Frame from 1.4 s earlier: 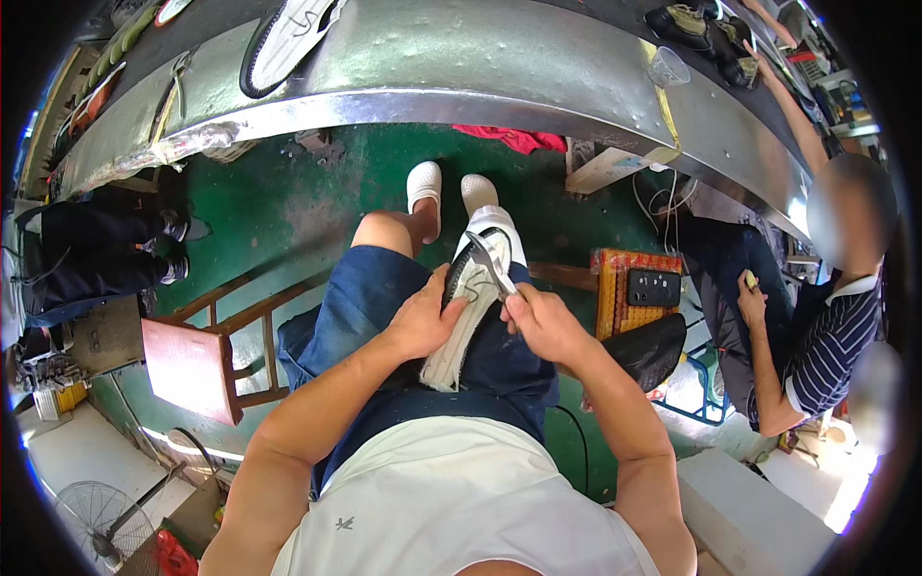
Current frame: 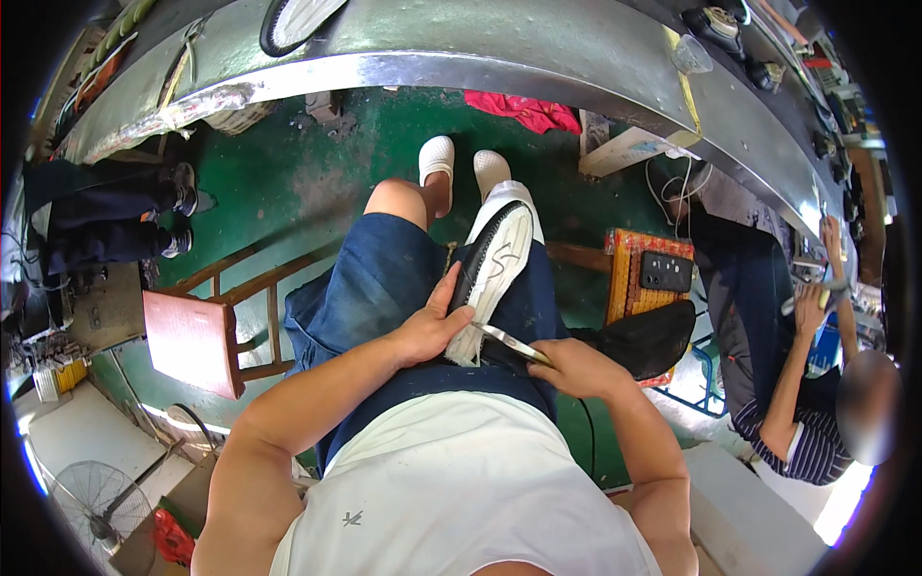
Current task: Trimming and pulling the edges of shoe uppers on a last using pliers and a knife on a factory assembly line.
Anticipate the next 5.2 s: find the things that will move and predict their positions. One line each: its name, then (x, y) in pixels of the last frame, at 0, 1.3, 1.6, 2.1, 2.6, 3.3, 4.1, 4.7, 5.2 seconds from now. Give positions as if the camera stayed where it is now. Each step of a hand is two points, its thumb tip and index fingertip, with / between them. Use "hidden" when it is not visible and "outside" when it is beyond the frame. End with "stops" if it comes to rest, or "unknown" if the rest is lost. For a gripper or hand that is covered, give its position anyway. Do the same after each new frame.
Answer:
metal lasting pliers: (510, 341) (534, 280) (528, 271) (542, 293) (490, 285) (468, 261) (473, 204) (481, 167) (532, 171)
black shoe on a last: (487, 281) outside outside stops
black shoe on a last: (303, 17) (303, 17) (289, 45) (392, 172) (448, 270) (453, 271) (465, 265) (495, 261) (495, 258)
left hand: (471, 313)/(456, 267) outside outside (372, 82)/(371, 44) (432, 248)/(439, 193) (411, 228)/(418, 189) (413, 225)/(411, 180) (435, 282)/(423, 257) (480, 278)/(456, 241)
right hand: (530, 371)/(532, 359) (542, 300)/(528, 316) (536, 294)/(524, 311) (532, 322)/(528, 313) (495, 334)/(483, 311) (482, 297)/(486, 271) (472, 243)/(483, 238) (475, 238)/(477, 198) (500, 209)/(535, 198)

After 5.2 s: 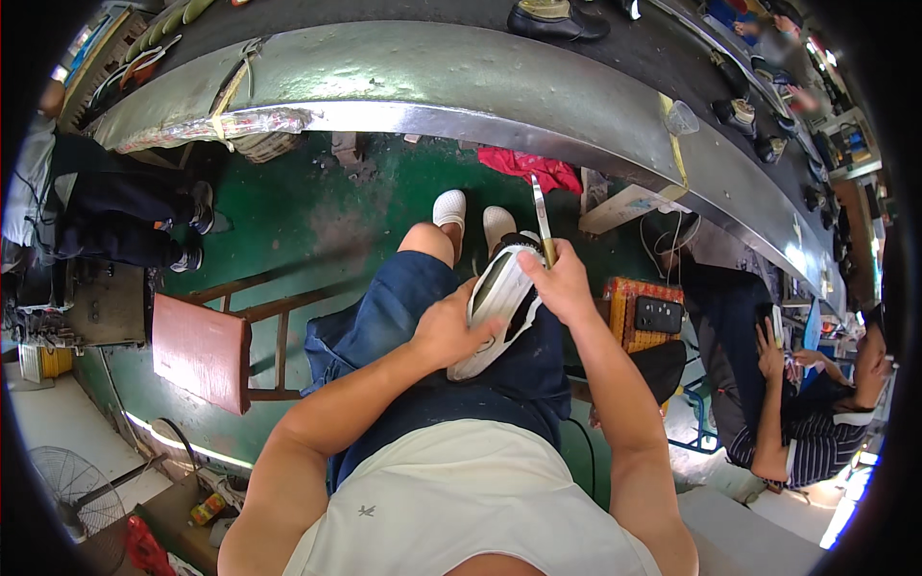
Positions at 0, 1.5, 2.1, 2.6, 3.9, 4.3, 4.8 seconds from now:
metal lasting pliers: (543, 223) (526, 304) (525, 287) (505, 327) (534, 304) (530, 326) (508, 317)
left hand: (496, 315)/(473, 283) (484, 304)/(488, 273) (471, 315)/(456, 282) (475, 358)/(463, 299) (482, 310)/(473, 315) (488, 308)/(475, 316) (476, 280)/(481, 279)
right hand: (517, 255)/(544, 248) (539, 333)/(542, 316) (532, 307)/(543, 306) (516, 351)/(521, 352) (538, 344)/(536, 336) (539, 364)/(536, 357) (511, 344)/(520, 341)

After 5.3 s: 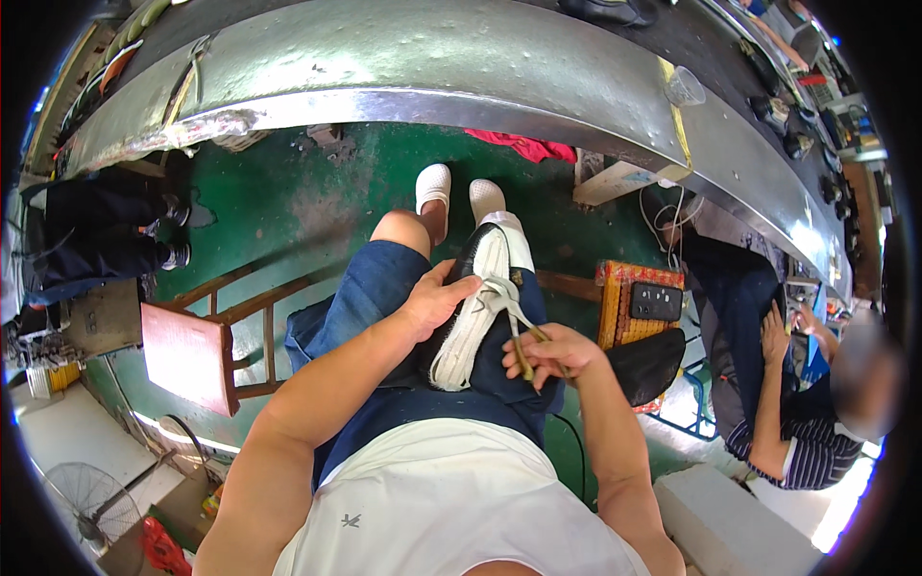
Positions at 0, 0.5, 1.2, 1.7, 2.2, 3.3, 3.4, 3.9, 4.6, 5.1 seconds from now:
metal lasting pliers: (514, 320) (505, 268) (497, 351) (499, 374) (514, 328) (628, 107) (629, 106) (631, 132) (629, 133) (633, 143)
black shoe on a last: (468, 308) (470, 311) (467, 311) (479, 307) (480, 309) outside outside outside outside outside
left hand: (478, 280)/(468, 265) (488, 288)/(465, 271) (483, 289)/(465, 273) (476, 318)/(451, 264) (466, 354)/(439, 292) (583, 20)/(597, 15) (583, 22)/(595, 19) outside outside outside
right hand: (527, 346)/(508, 349) (519, 289)/(525, 309) (513, 373)/(517, 350) (515, 400)/(524, 389) (519, 378)/(517, 378) (635, 130)/(656, 110) (636, 131)/(657, 111) (634, 154)/(657, 128) (629, 152)/(655, 124) (627, 156)/(652, 132)

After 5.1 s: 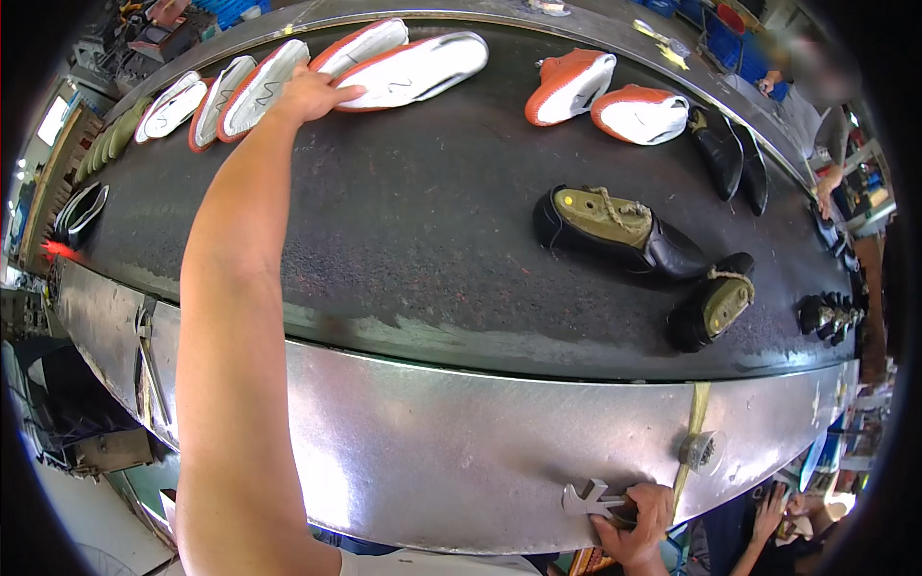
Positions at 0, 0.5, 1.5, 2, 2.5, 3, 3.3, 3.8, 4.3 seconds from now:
metal lasting pliers: (605, 505) (591, 475) (597, 469) outside outside outside outside (441, 555) (491, 573)
orange shoe on a last: (409, 73) (320, 266) outside outside outside outside outside outside outside
orange shoe on a last: (357, 49) (246, 241) (197, 442) stops
left hand: (378, 89)/(338, 82) (269, 308)/(238, 283) outside/(308, 506) outside outside/(381, 571) (381, 572)/(381, 556) (384, 563)/(383, 541) (376, 572)/(369, 542) outside/(420, 552)
right hand: (593, 518)/(631, 494) (589, 499)/(623, 478) (584, 493)/(618, 472) outside outside outside outside outside/(439, 562) outside

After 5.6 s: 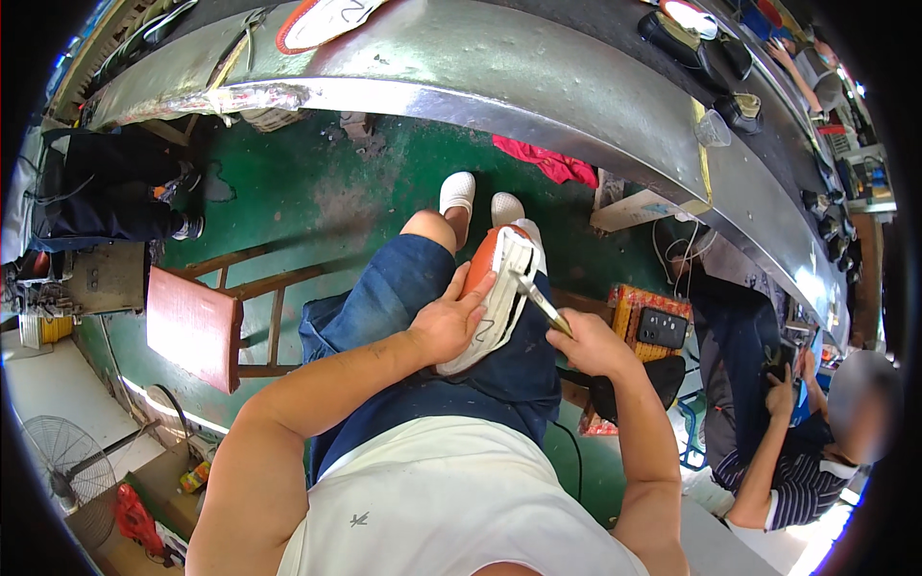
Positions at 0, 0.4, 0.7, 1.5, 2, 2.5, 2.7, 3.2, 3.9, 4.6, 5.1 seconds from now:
metal lasting pliers: (540, 301) (518, 277) (532, 321) (526, 342) (513, 333) (523, 327) (524, 326) (548, 316) (522, 286) (512, 314) (501, 357)
orange shoe on a last: (493, 300) (490, 300) (489, 304) (491, 318) stops
left hand: (481, 313)/(492, 274) (481, 331)/(476, 285) (464, 349)/(456, 287) (462, 318)/(466, 305) (476, 294)/(488, 277) (493, 304)/(485, 266) (492, 309)/(498, 268) (492, 308)/(511, 288) (488, 309)/(477, 269) (493, 315)/(484, 274) (496, 316)/(499, 284)
right hand: (543, 331)/(553, 326) (524, 303)/(536, 305) (532, 351)/(534, 354) (537, 382)/(535, 354) (517, 365)/(527, 354) (527, 360)/(529, 345) (518, 352)/(511, 353) (551, 331)/(534, 348) (533, 307)/(537, 328) (525, 337)/(536, 340) (519, 385)/(528, 354)

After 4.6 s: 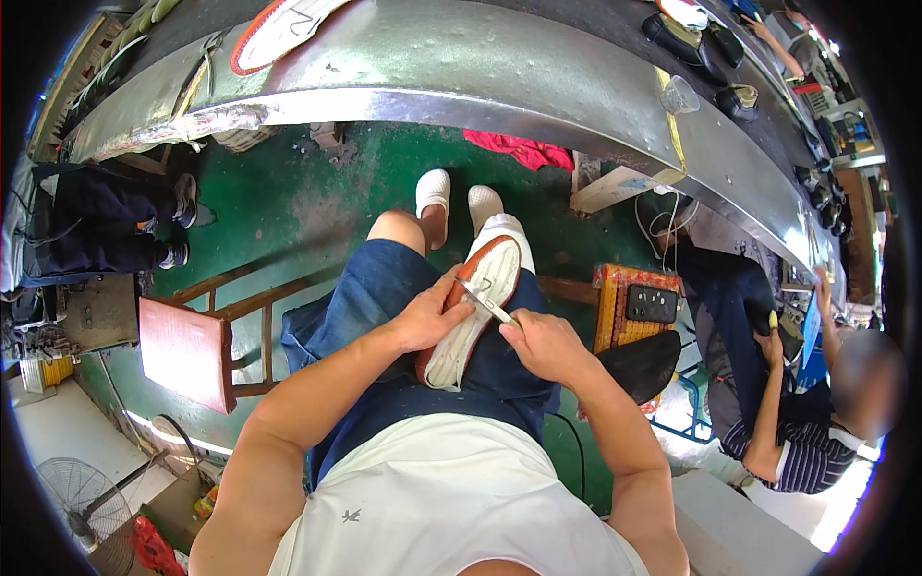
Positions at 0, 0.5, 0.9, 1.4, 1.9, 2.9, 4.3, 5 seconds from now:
metal lasting pliers: (490, 305) (484, 350) (491, 359) (490, 380) (509, 323) (504, 371) stops
orange shoe on a last: (468, 312) (469, 311) (472, 313) (476, 314) (465, 304) (487, 152) (455, 109) (498, 1)
left hand: (472, 309)/(459, 268) (474, 309)/(476, 277) (469, 320)/(460, 276) (456, 349)/(440, 296) (445, 337)/(445, 290) (426, 140)/(504, 145) (409, 99)/(456, 94) (503, 71)/outside
right hand: (505, 327)/(518, 329) (505, 376)/(511, 344) (503, 384)/(509, 368) (505, 397)/(514, 387) (515, 352)/(518, 349) (491, 258)/(511, 217) (432, 214)/(493, 101) (497, 77)/outside

